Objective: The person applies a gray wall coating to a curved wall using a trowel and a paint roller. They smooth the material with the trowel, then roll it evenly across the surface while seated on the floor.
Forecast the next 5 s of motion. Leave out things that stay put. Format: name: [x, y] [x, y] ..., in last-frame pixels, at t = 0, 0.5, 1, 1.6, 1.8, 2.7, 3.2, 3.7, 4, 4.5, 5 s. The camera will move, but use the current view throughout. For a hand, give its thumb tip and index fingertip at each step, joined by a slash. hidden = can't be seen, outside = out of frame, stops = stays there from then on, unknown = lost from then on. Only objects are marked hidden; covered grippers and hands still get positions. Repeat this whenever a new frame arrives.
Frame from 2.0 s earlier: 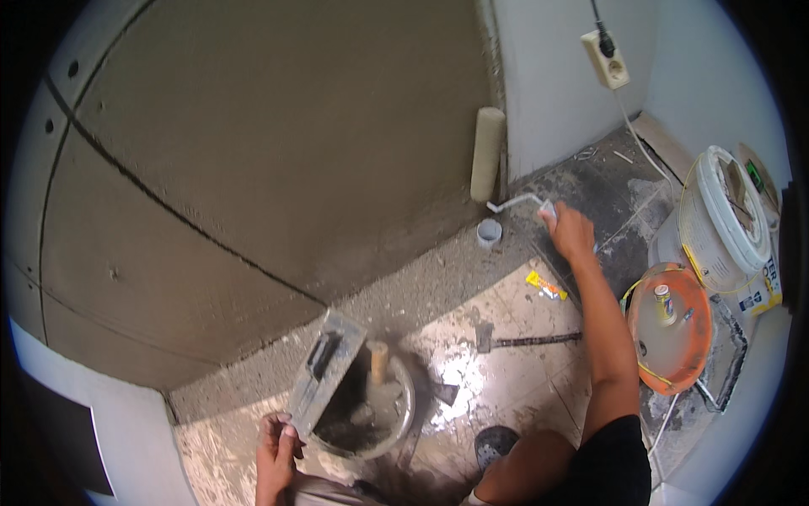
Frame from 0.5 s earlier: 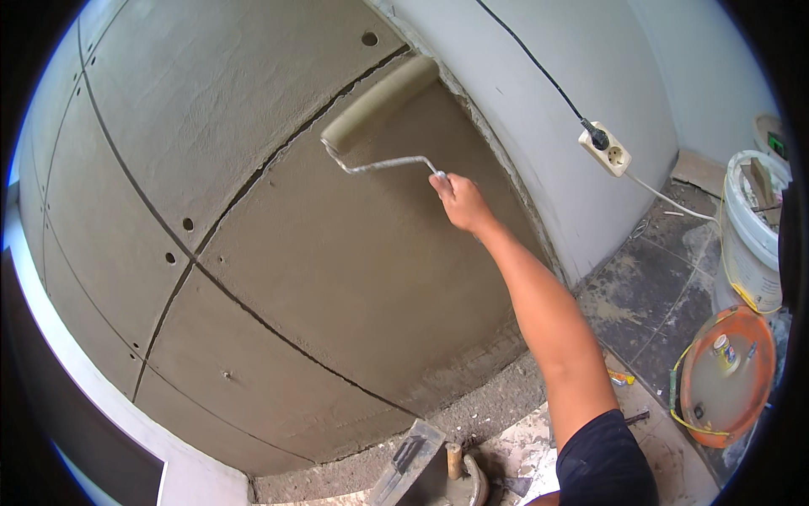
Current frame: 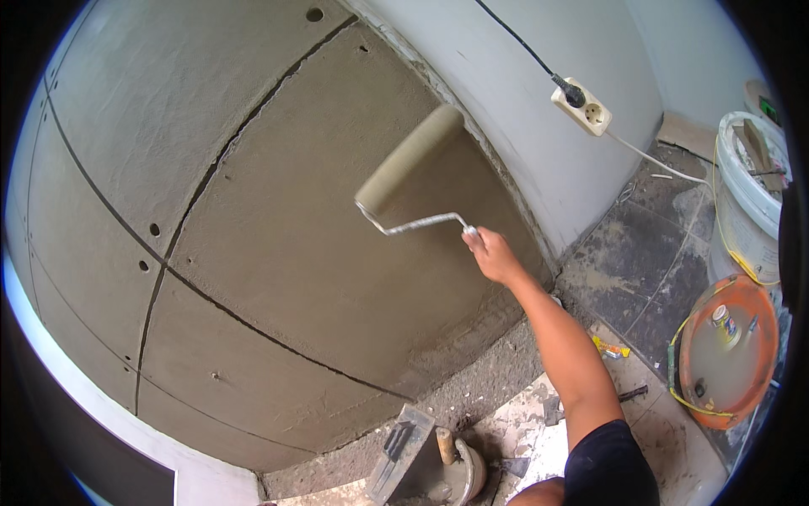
paint roller: [410, 159] [495, 261] [487, 256] [282, 64] [266, 75] [461, 281] [469, 322] [380, 243] [263, 177] [199, 206] [356, 296]
left hand: outside outside outside [352, 503]/[352, 492] outside/[382, 489] outside/[435, 500] outside/[446, 494] outside/[459, 504] outside/[479, 503] outside outside
right hand: [463, 233]/[474, 245] [529, 318]/[538, 324] [531, 312]/[539, 317] [352, 104]/[384, 138] [336, 121]/[370, 163] [490, 343]/[498, 351] [494, 377]/[504, 383] [427, 316]/[443, 323] [324, 242]/[354, 251] [251, 253]/[285, 278] [396, 357]/[418, 371]

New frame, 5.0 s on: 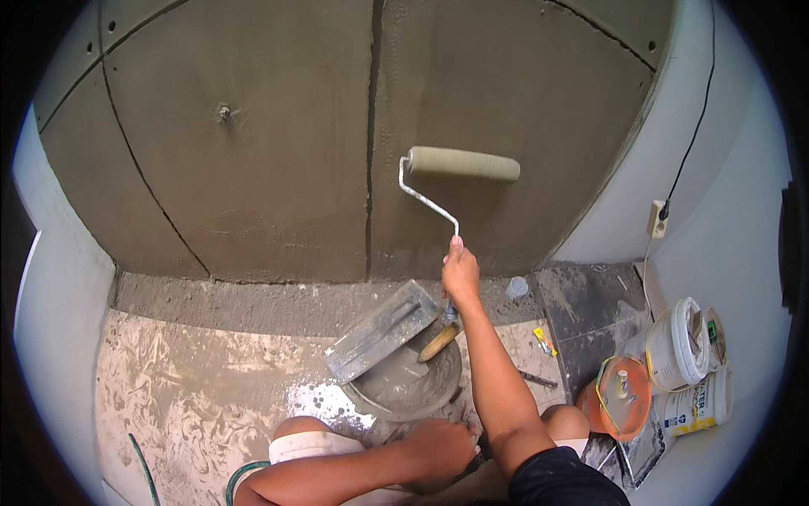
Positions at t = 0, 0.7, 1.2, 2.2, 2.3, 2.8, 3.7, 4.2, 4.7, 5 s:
paint roller: [463, 163] [440, 237] [473, 91] [437, 125] [432, 157] [407, 245] outside [375, 16] [304, 16] [168, 56]
left hand: [478, 453]/[467, 440] [473, 441]/[464, 432] [471, 449]/[459, 448] [463, 471]/[461, 467] [462, 476]/[461, 471] [458, 465]/[462, 459] [472, 455]/[467, 448] [470, 458]/[461, 454] [427, 460]/[422, 459] [408, 458]/[405, 456]
right hand: [458, 236]/[450, 260] [442, 279]/[442, 301] [471, 178]/[470, 199] [424, 210]/[427, 228] [419, 235]/[423, 251] [411, 284]/[413, 298] [458, 89]/[460, 109] [504, 70]/[529, 79] [409, 42]/[438, 44] [235, 46]/[266, 43]

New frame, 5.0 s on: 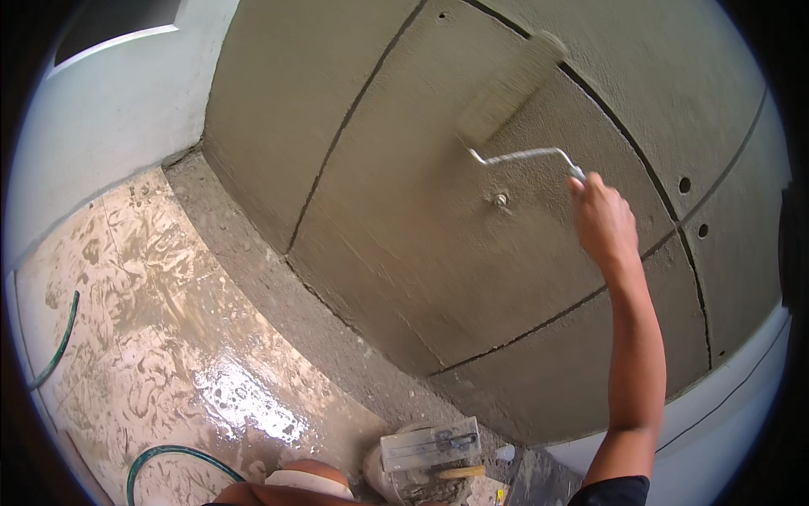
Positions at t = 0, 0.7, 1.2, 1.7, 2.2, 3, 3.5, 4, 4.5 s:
paint roller: [511, 90] [425, 33] [587, 169] [642, 291] [580, 291] [482, 188] [441, 140] [336, 89] [363, 139]
right hand: [577, 180]/[587, 201] [487, 86]/[501, 106] [634, 266]/[640, 277] [653, 382]/[658, 388] [598, 375]/[606, 381] [529, 294]/[545, 301] [491, 231]/[506, 243] [382, 146]/[400, 158] [400, 215]/[416, 223]

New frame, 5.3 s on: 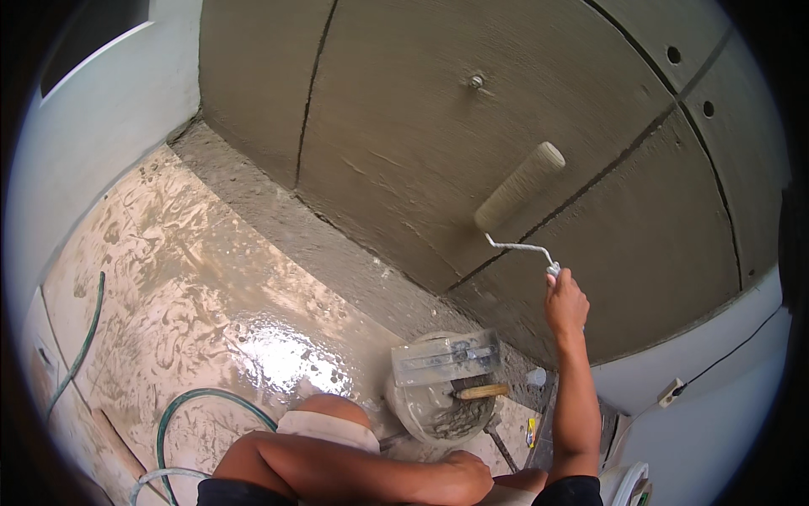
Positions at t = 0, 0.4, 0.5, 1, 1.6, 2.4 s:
paint roller: [518, 187] [526, 208] [507, 194] [370, 107] [315, 92] [474, 202]
right hand: [551, 275]/[561, 282] [552, 293]/[564, 299] [537, 278]/[549, 284] [413, 176]/[430, 185] [349, 151]/[365, 155] [507, 279]/[519, 283]

